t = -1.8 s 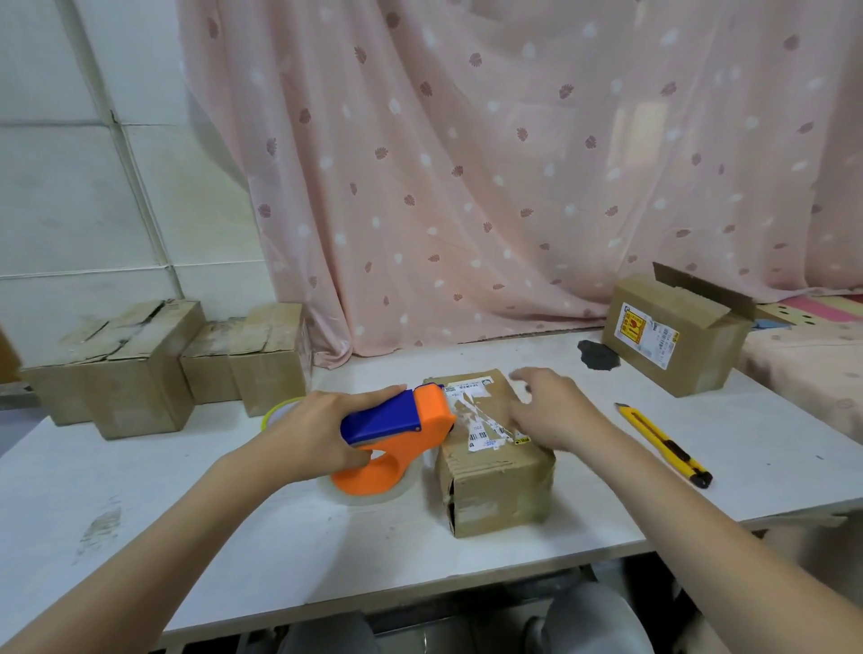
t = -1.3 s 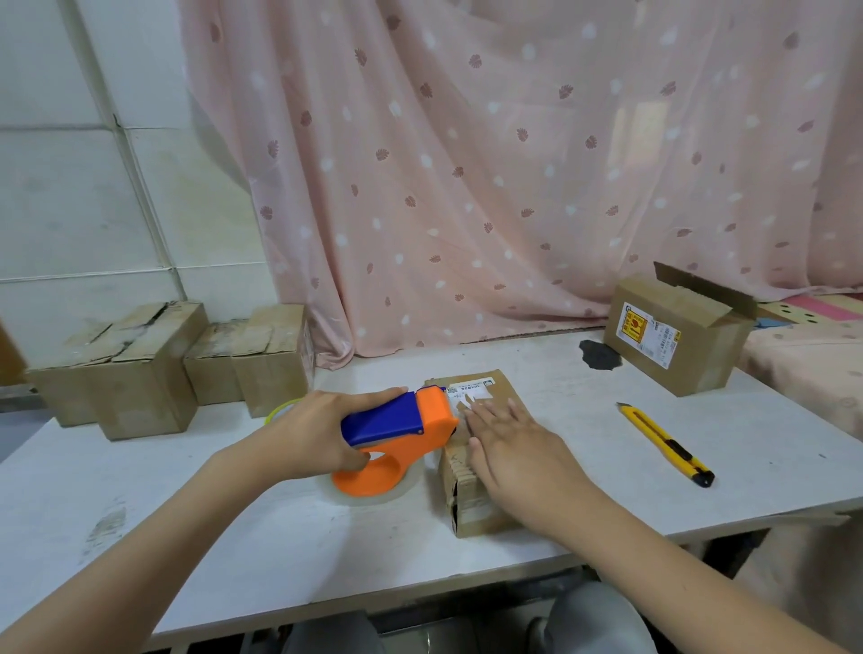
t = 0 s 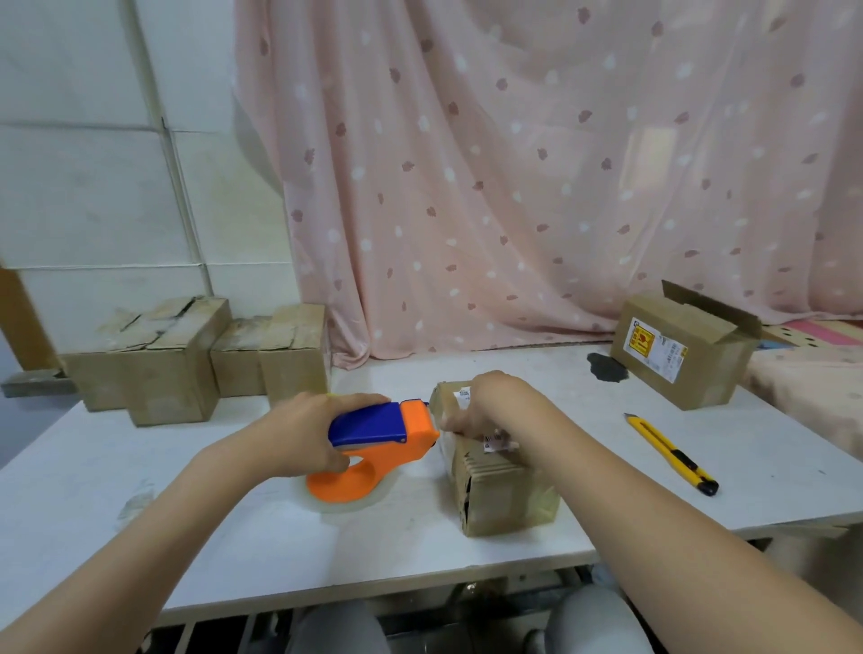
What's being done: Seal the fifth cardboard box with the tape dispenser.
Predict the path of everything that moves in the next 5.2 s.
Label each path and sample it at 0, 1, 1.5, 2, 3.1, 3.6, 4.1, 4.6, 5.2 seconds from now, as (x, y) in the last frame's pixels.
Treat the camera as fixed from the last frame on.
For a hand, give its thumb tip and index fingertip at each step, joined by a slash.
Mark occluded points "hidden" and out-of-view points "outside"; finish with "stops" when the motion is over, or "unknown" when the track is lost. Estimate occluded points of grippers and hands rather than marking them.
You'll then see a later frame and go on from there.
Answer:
orange and blue tape dispenser: (367, 452) (417, 421) (419, 436) (441, 418) (368, 444) (377, 435) (368, 433) (403, 425) (404, 435)
small cardboard box with torn white label: (494, 461) (515, 451) (526, 448) (538, 448) (530, 440) (529, 440) (529, 440) (528, 437) (540, 440)
left hand: (351, 453)/(390, 392) (391, 430)/(434, 368) (401, 440)/(445, 382) (430, 416)/(470, 361) (346, 443)/(398, 387) (369, 394)/(441, 387) (374, 396)/(414, 417) (384, 406)/(375, 401) (470, 405)/(476, 371)
right hand: (451, 435)/(476, 433) (490, 401)/(527, 406) (529, 403)/(536, 424) (512, 397)/(512, 393) (494, 433)/(501, 382) (489, 435)/(493, 386) (487, 434)/(494, 386) (485, 433)/(494, 379) (505, 441)/(506, 381)

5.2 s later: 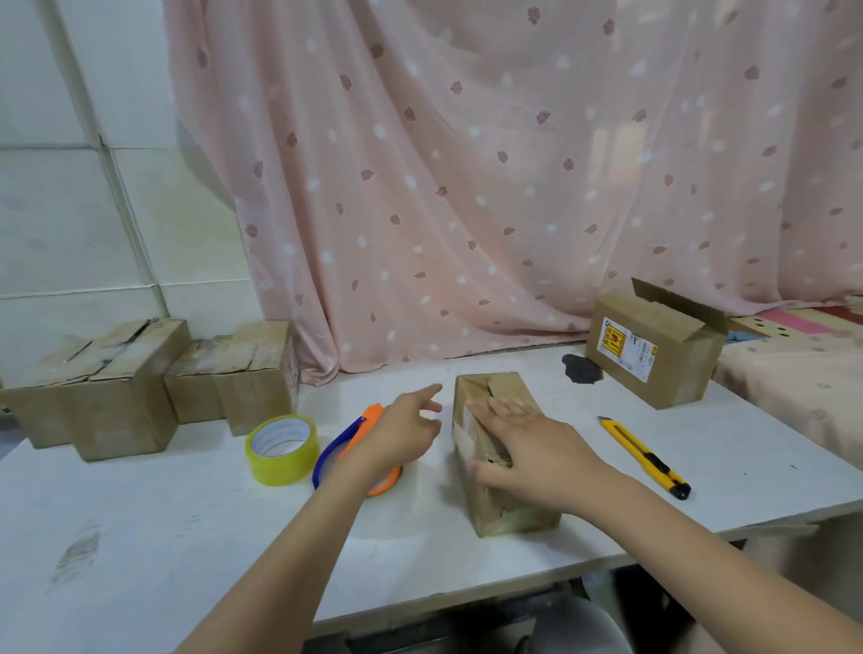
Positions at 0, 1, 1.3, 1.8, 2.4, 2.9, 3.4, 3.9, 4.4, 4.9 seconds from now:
small cardboard box with torn white label: (504, 456) (515, 454) (516, 454) (519, 453) (519, 454) (520, 452) (521, 452) (519, 453) (522, 452) (527, 449)
left hand: (435, 420)/(442, 383) (460, 434)/(468, 381) (463, 430)/(471, 379) (469, 443)/(469, 364) (472, 444)/(480, 371) (478, 441)/(477, 371) (452, 447)/(464, 395) (457, 447)/(465, 413) (481, 457)/(469, 417) (495, 388)/(469, 424)
right hand: (467, 460)/(468, 394) (484, 455)/(478, 391) (488, 453)/(481, 392) (489, 454)/(484, 394) (493, 455)/(486, 393) (489, 453)/(485, 393) (486, 454)/(486, 393) (486, 453)/(483, 392) (487, 452)/(484, 394) (549, 383)/(557, 396)

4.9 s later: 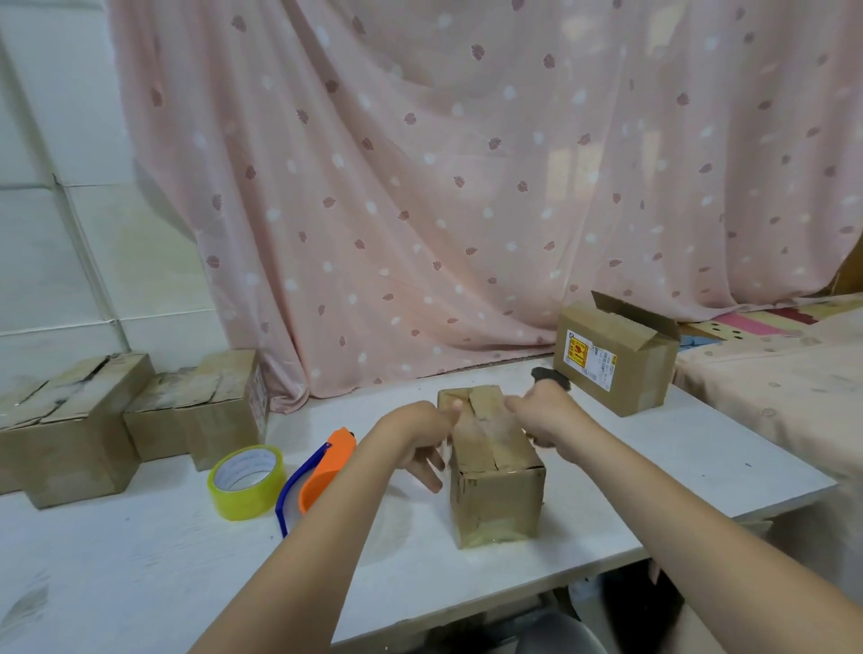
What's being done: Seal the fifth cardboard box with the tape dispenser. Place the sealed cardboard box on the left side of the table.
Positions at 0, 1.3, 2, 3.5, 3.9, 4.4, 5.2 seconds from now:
small cardboard box with torn white label: (491, 465) (412, 344) (325, 387) (294, 402) (295, 401) (284, 398) (284, 398)
left hand: (457, 406)/(435, 443) (387, 341)/(375, 339) (282, 345)/(274, 367) (268, 393)/(261, 365) (268, 396)/(259, 366) (267, 397)/(259, 362) (497, 395)/(486, 391)
right hand: (509, 398)/(518, 411) (401, 286)/(410, 315) (307, 335)/(329, 361) (293, 361)/(296, 378) (287, 367)/(300, 374) (316, 363)/(321, 367) (529, 392)/(538, 381)

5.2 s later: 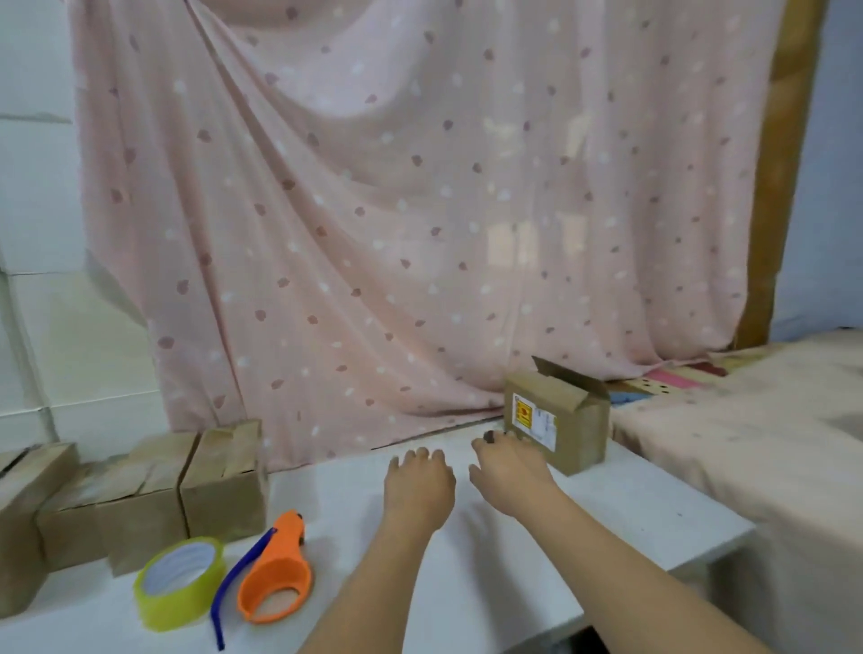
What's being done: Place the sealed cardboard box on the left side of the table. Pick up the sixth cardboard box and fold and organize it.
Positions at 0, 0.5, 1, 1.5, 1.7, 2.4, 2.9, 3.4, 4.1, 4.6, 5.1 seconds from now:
cardboard box with yellow and white label: (557, 418) (557, 418) (552, 433) (525, 420) (487, 429) (425, 505) (432, 511) (438, 509) (442, 528) (438, 549) (437, 515)
left hand: (446, 464)/(436, 459) (536, 452)/(523, 445) (554, 424)/(548, 425) (513, 380)/(518, 395) (469, 389)/(472, 402) (410, 464)/(403, 478) (370, 464)/(397, 452) (417, 475)/(414, 429) (392, 436)/(404, 446) (381, 520)/(422, 443) (427, 502)/(394, 438)
right hand: (475, 459)/(484, 447) (586, 462)/(588, 461) (611, 414)/(602, 421) (565, 384)/(562, 395) (527, 378)/(515, 397) (448, 457)/(459, 478) (451, 437)/(438, 439) (435, 451)/(437, 440) (431, 466)/(441, 461) (421, 480)/(396, 456) (413, 428)/(417, 439)

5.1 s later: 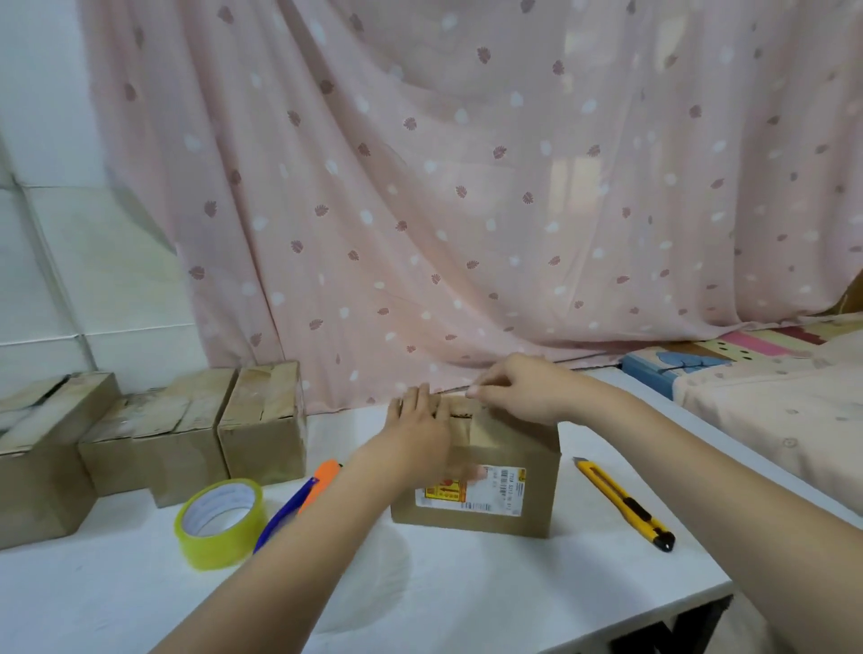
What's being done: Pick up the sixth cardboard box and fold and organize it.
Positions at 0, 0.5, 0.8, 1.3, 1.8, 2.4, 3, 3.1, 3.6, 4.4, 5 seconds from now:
left hand: (482, 467)/(444, 393) (479, 460)/(434, 389) (484, 455)/(449, 387) (484, 457)/(447, 409) (481, 461)/(447, 407) (480, 458)/(464, 393) (482, 456)/(461, 388) (480, 457)/(461, 388) (476, 462)/(466, 396) (472, 456)/(455, 407) (475, 454)/(448, 411)
right hand: (471, 385)/(473, 397) (478, 420)/(472, 402) (482, 436)/(470, 391) (490, 435)/(478, 401) (475, 439)/(472, 402) (475, 456)/(472, 426) (482, 450)/(474, 426) (483, 448)/(478, 425) (482, 449)/(463, 423) (493, 484)/(471, 439) (492, 456)/(464, 418)

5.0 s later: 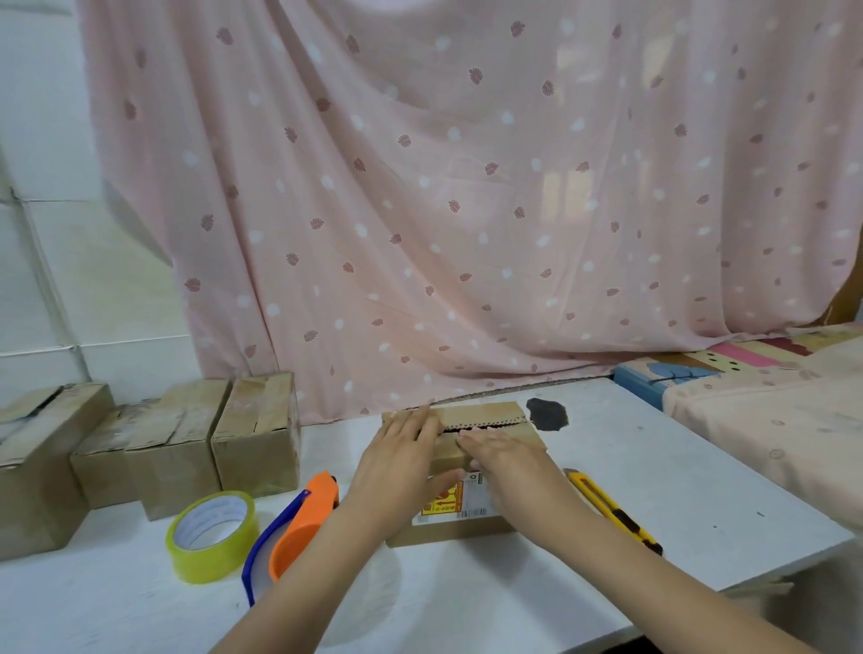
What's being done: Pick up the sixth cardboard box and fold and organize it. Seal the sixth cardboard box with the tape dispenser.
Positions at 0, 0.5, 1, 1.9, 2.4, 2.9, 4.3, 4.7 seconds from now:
orange and blue tape dispenser: (298, 531) (298, 531) (298, 531) (298, 531) (297, 566) (310, 538) (350, 428) (353, 437)
cardboard box with yellow and white label: (464, 472) (463, 481) (464, 483) (470, 514) (455, 521) (459, 520) stops
left hand: (465, 466)/(440, 423) (446, 465)/(453, 428) (439, 462)/(470, 441) (390, 448)/(427, 448) (300, 560)/(265, 556) (304, 504)/(288, 482) (321, 417)/(337, 368) (312, 428)/(336, 382)
right hand: (482, 468)/(455, 430) (478, 457)/(471, 434) (484, 449)/(471, 442) (452, 467)/(458, 469) (422, 483)/(435, 445) (420, 483)/(431, 442) (423, 393)/(418, 394) (431, 403)/(434, 405)

